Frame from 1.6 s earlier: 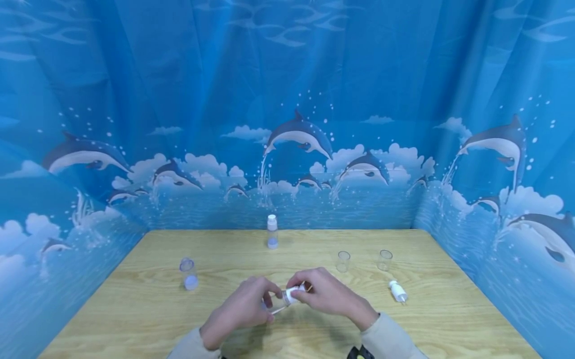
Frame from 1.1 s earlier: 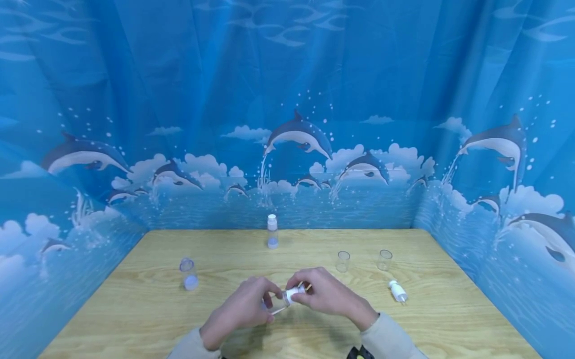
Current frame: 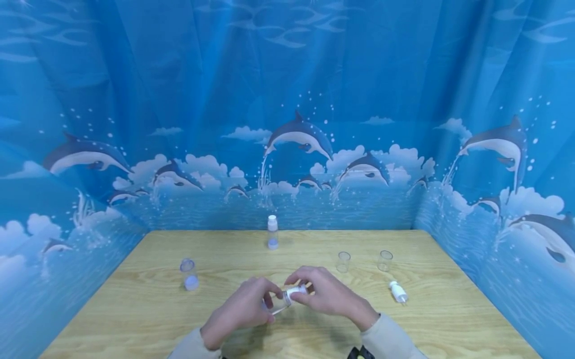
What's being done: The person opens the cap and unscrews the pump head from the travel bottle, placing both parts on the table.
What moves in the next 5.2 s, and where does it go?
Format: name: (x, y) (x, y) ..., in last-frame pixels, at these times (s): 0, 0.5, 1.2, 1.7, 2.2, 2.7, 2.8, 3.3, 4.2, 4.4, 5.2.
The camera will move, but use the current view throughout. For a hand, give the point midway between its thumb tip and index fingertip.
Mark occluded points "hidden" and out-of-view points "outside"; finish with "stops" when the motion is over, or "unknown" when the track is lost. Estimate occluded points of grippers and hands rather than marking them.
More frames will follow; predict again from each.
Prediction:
white pump head: (296, 293) (295, 293) (294, 292) (294, 293) (295, 292) (296, 292) (296, 292) (298, 291) (316, 281) (321, 282) (343, 275)
right hand: (287, 293) (289, 290) (288, 294) (288, 297) (288, 295) (287, 294) (287, 295) (289, 295) (307, 286) (314, 287) (336, 281)

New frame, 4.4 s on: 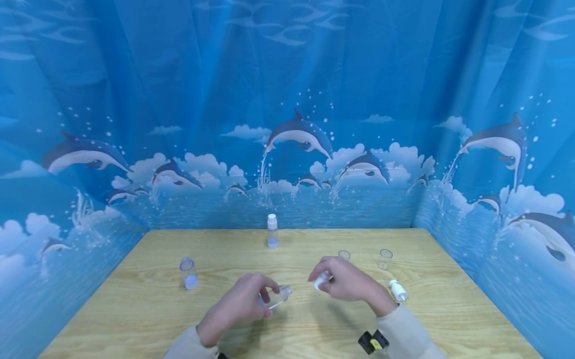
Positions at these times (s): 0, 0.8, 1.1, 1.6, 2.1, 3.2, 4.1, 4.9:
white pump head: (321, 281) (343, 274) (348, 278) (350, 280) (352, 281) (351, 284) (350, 288) (351, 289)
right hand: (314, 286) (336, 280) (340, 280) (344, 281) (346, 281) (344, 283) (344, 288) (344, 289)

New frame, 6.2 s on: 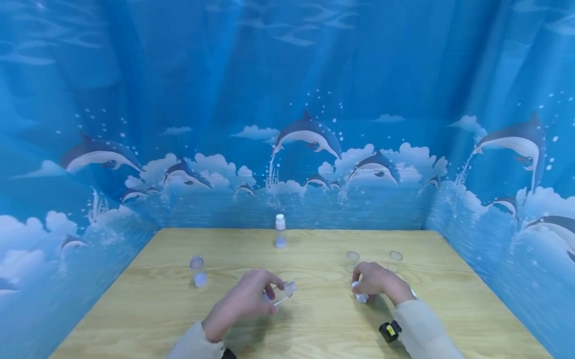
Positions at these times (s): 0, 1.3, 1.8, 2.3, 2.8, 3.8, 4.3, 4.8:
clear travel bottle body: (279, 294) (278, 292) (271, 281) (250, 268) (234, 268) (226, 267) stops
left hand: (278, 303) (277, 301) (273, 290) (250, 274) (231, 270) (223, 269) (224, 267) (241, 250)
right hand: (353, 290) (354, 280) (349, 278) (346, 280) (344, 281) (344, 281) (343, 281) (337, 265)

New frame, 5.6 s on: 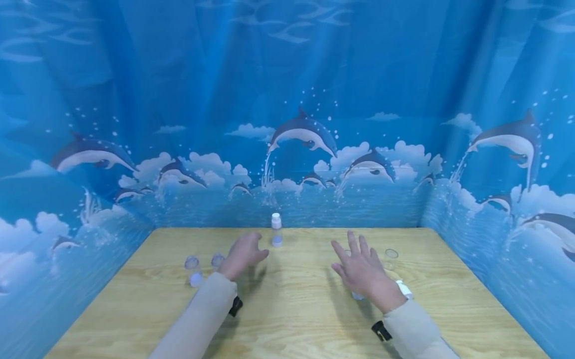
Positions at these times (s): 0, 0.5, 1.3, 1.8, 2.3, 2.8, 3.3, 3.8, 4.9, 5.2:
clear travel bottle with white pump: (277, 231) (277, 231) (277, 231) (277, 228) (284, 243) (285, 268) (280, 290) (282, 301) (284, 308) (284, 307)
clear plastic cap: (276, 219) (276, 219) (276, 220) (280, 217) (292, 233) (295, 259) (293, 283) (295, 295) (297, 301) (297, 301)
left hand: (264, 246) (269, 238) (278, 235) (279, 236) (286, 254) (282, 282) (274, 302) (275, 313) (278, 318) (278, 318)

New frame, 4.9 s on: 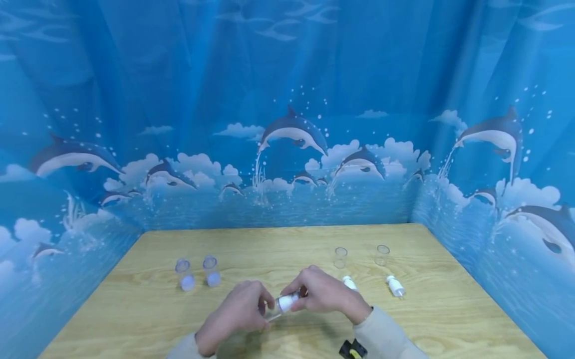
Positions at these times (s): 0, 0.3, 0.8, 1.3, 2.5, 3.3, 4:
clear travel bottle with white pump: (278, 308) (277, 308) (281, 312) (271, 304) (266, 299) stops
clear plastic cap: (290, 301) (290, 301) (296, 304) (310, 290) (311, 284) (314, 263) (316, 264)
left hand: (271, 319) (272, 318) (274, 325) (264, 318) (257, 310) stops
right hand: (284, 306) (285, 306) (290, 309) (306, 292) (309, 285) (314, 267) (312, 259)

